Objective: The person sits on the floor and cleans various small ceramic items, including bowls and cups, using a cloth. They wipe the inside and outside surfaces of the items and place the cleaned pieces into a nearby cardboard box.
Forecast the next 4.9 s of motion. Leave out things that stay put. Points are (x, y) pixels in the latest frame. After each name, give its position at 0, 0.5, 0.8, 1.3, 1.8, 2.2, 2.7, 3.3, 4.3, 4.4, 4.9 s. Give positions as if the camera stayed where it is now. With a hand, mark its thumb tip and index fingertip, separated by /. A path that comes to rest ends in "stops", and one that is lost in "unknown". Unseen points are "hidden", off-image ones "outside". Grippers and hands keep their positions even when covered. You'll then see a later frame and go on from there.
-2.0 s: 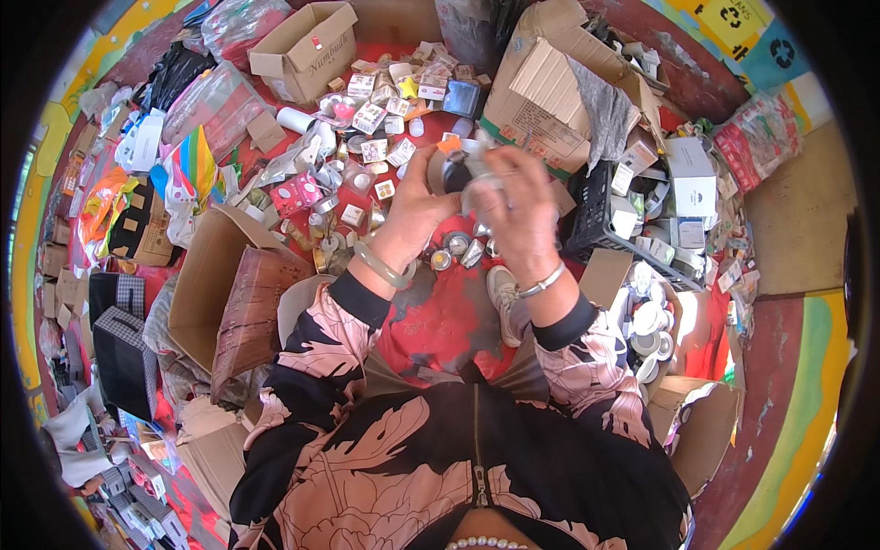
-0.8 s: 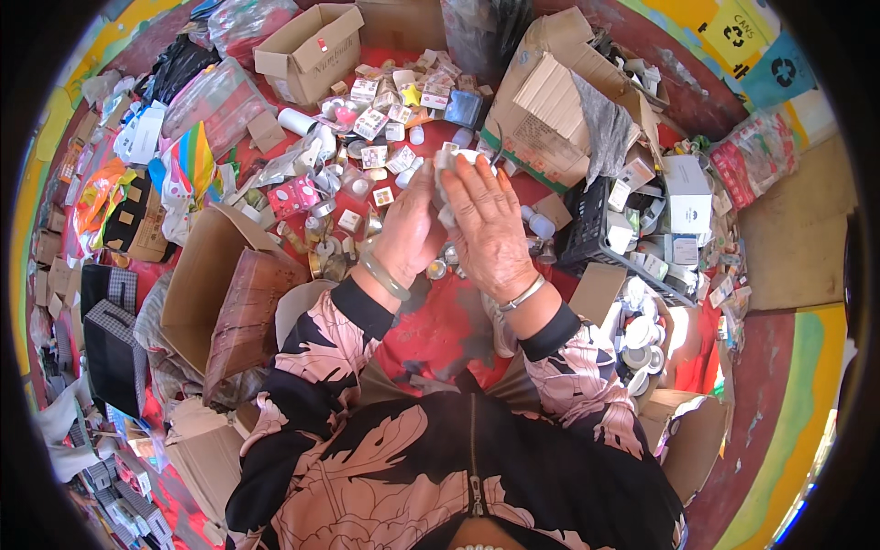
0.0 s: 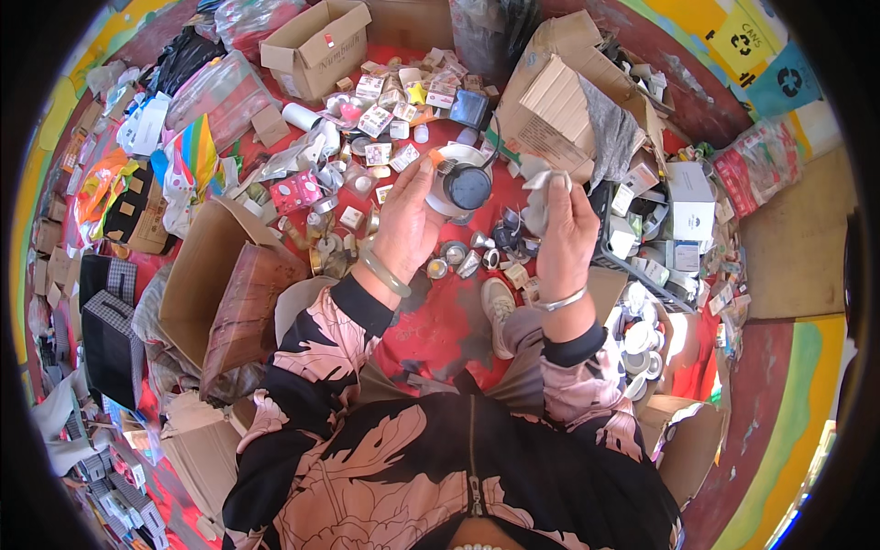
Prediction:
white round downlight with black back: (461, 186) (479, 203) (485, 211) (465, 194) (472, 195) (464, 186) (468, 191) (451, 181) stops
grey-white cleaning cloth: (542, 197) (511, 197) (524, 208) (605, 178) (506, 183) (499, 175) (507, 188) (484, 167) (479, 174) (478, 175) (438, 211)
left hand: (427, 164)/(447, 152) (495, 234)/(478, 168) (488, 241)/(483, 187) (466, 216)/(467, 173) (456, 186)/(467, 160) (463, 188)/(462, 159) (460, 185)/(463, 161) (436, 166)/(454, 156) (433, 169)/(444, 162) stops
right hand: (545, 186)/(532, 184) (505, 199)/(509, 191) (521, 196)/(523, 191) (622, 170)/(612, 161) (515, 188)/(517, 170) (504, 205)/(499, 189) (521, 208)/(516, 198) (500, 205)/(489, 185) (473, 208)/(477, 185) (471, 208)/(476, 186) (453, 231)/(444, 216)

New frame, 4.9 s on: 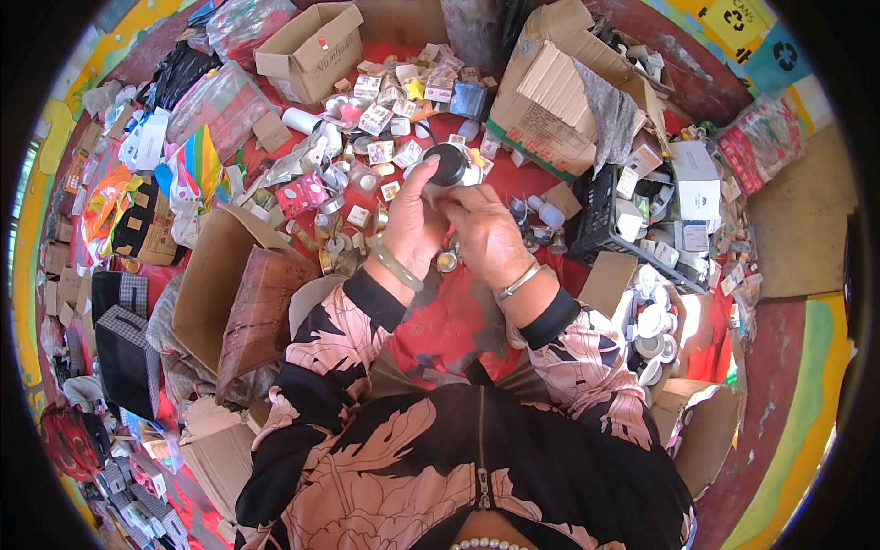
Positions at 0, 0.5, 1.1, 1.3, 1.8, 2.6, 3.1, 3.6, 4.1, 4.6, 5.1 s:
white round downlight with black back: (448, 170) (455, 173) (478, 154) (449, 169) (456, 185) (460, 192) (478, 220) (467, 201) (457, 192) (434, 196) (453, 186)
grey-white cleaning cloth: (443, 203) (480, 141) (512, 183) (464, 179) (450, 220) (444, 217) (512, 160) (461, 192) (455, 216) (552, 149) (399, 184)
left hand: (432, 159)/(445, 157) (437, 163)/(452, 155) (444, 158)/(458, 146) (410, 150)/(454, 148) (408, 153)/(464, 161) (430, 168)/(463, 167) (447, 182)/(469, 177) (445, 182)/(469, 182) (433, 169)/(469, 171) (392, 170)/(437, 156) (411, 183)/(440, 174)
right hand: (459, 222)/(449, 208) (507, 174)/(499, 145) (502, 175)/(498, 161) (477, 205)/(465, 181) (462, 225)/(455, 204) (459, 225)/(451, 212) (492, 194)/(492, 180) (461, 207)/(465, 200) (459, 215)/(460, 208) (561, 143)/(558, 137) (439, 236)/(406, 210)

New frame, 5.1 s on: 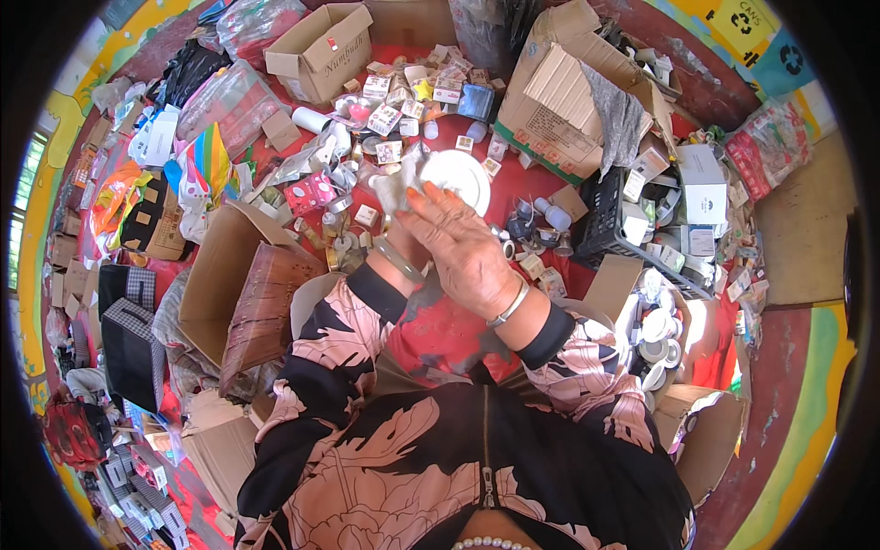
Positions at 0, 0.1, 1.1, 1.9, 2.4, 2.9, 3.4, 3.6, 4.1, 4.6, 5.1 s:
white round downlight with black back: (454, 186) (432, 175) (533, 265) (670, 365) (667, 349) (667, 349) (667, 349) (667, 349) hidden hidden hidden
grey-white cleaning cloth: (399, 184) (402, 192) (527, 323) (619, 368) (608, 359) (604, 360) (638, 345) (637, 341) (629, 308) (512, 296) (519, 300)
left hand: (413, 184)/(442, 174) (396, 164)/(431, 153) (451, 209)/(487, 219) (439, 240)/(455, 248) (443, 244)/(456, 252) (447, 245)/(460, 253) (449, 252)/(461, 258) (459, 270)/(469, 279) (455, 320)/(448, 319) (385, 244)/(387, 253) (383, 256)/(386, 252)
right hand: (439, 236)/(406, 210) (448, 246)/(415, 216) (542, 279)/(535, 282) (637, 353)/(633, 355) (630, 350)/(621, 350) (620, 361)/(620, 361) (623, 347)/(651, 339) (626, 345)/(650, 340) (646, 270)/(638, 265) (526, 280)/(525, 274) (532, 277)/(531, 271)

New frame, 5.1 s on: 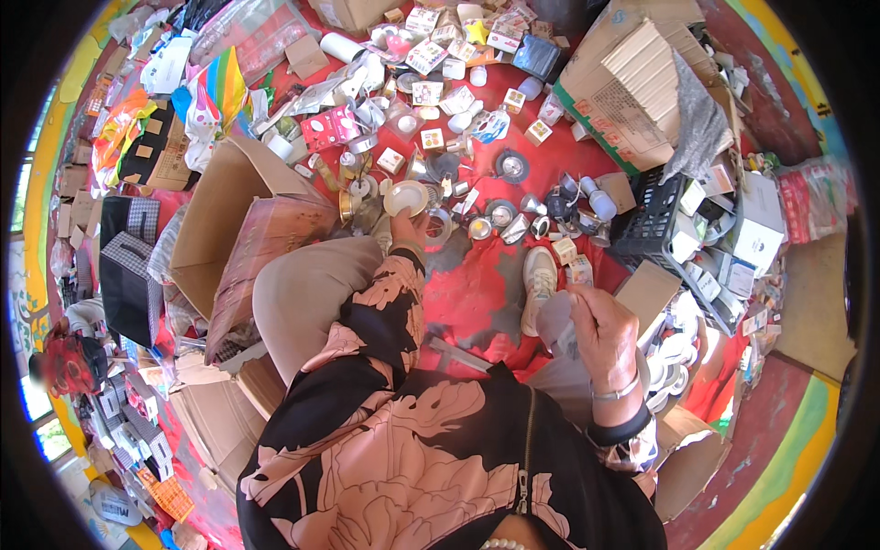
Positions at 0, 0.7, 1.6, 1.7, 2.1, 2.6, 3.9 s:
gold-rimmed round downlight: (406, 199) (402, 149) (498, 173) (513, 184) (536, 198) (539, 230) (540, 227)
grey-white cleaning cloth: (557, 322) (583, 296) (605, 191) (583, 169) (531, 185) (529, 204) (513, 141)
left hand: (407, 207)/(410, 202) (369, 140)/(391, 129) (442, 115)/(496, 107) (462, 128)/(513, 120) (498, 158)/(532, 144) (524, 225)/(527, 157) (506, 210)/(512, 157)
right hand: (579, 299)/(578, 291) (587, 277)/(590, 280) (626, 200)/(629, 165) (604, 191)/(609, 160) (542, 198)/(537, 176) (542, 211)/(541, 187) (472, 249)/(494, 167)

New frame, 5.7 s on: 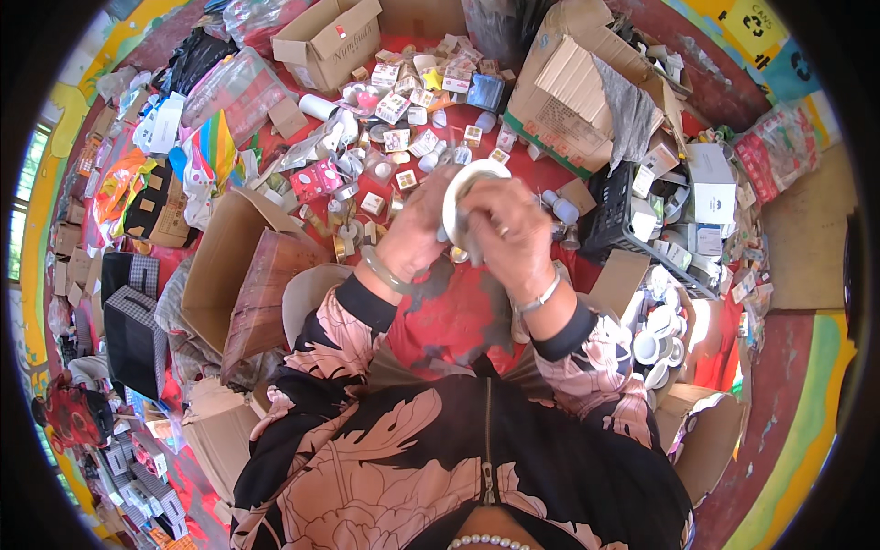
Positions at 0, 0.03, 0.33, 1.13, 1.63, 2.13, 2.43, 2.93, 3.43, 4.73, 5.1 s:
gold-rimmed round downlight: (472, 202) (470, 208) (470, 208) (436, 171) (456, 186) (435, 171) (443, 168) (473, 196) (480, 214) (471, 196) (416, 196)
grey-white cleaning cloth: (474, 236) (478, 229) (472, 238) (424, 220) (479, 176) (560, 185) (517, 196) (503, 197) (477, 211) (581, 208) (576, 223)
left hand: (472, 212)/(475, 173) (474, 213)/(479, 175) (474, 220)/(468, 169) (413, 172)/(428, 152) (449, 193)/(443, 154) (442, 188)/(418, 148) (437, 175)/(432, 148) (450, 180)/(466, 153) (454, 193)/(486, 181) (446, 189)/(460, 162) (375, 184)/(409, 155)
right hand: (481, 219)/(473, 210) (488, 206)/(482, 198) (486, 211)/(479, 202) (463, 247)/(440, 237) (490, 212)/(479, 193) (585, 172)/(570, 157) (527, 189)/(531, 172) (502, 198)/(518, 189) (488, 218)/(485, 202) (605, 200)/(575, 175) (590, 187)/(586, 176)

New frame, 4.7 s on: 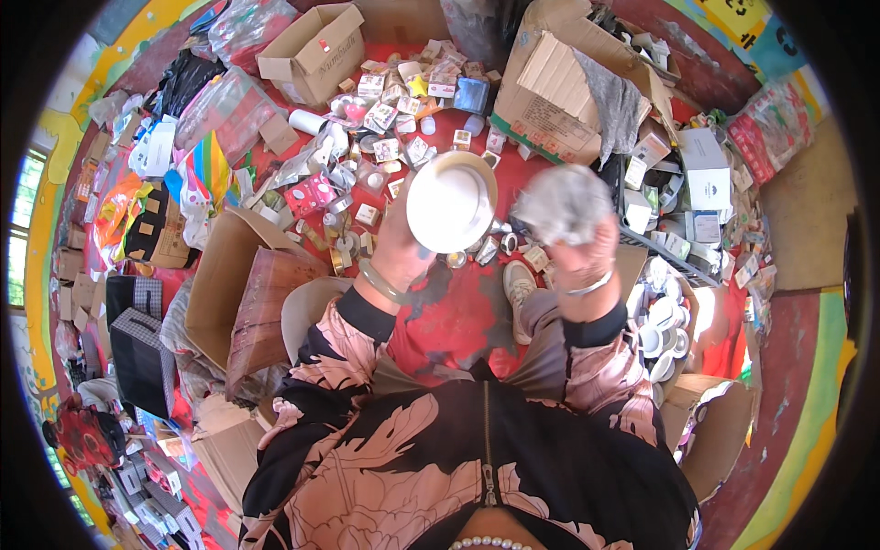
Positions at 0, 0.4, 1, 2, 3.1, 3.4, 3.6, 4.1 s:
gold-rimmed round downlight: (451, 202) (397, 207) (431, 172) (464, 185) (453, 182) (450, 180) (425, 167) (466, 214)
grey-white cleaning cloth: (561, 205) (562, 220) (533, 186) (503, 202) (487, 222) (500, 209) (508, 191) (505, 209)
left hand: (425, 198)/(439, 168) (356, 198)/(388, 166) (394, 165)/(418, 152) (463, 229)/(469, 178) (440, 188)/(448, 168) (454, 196)/(445, 161) (443, 190)/(419, 151) (478, 252)/(459, 176)
right hand: (586, 195)/(553, 172) (574, 182)/(569, 170) (562, 181)/(562, 166) (503, 183)/(500, 172) (476, 204)/(474, 184) (497, 190)/(486, 178) (526, 171)/(516, 158) (493, 213)/(486, 196)

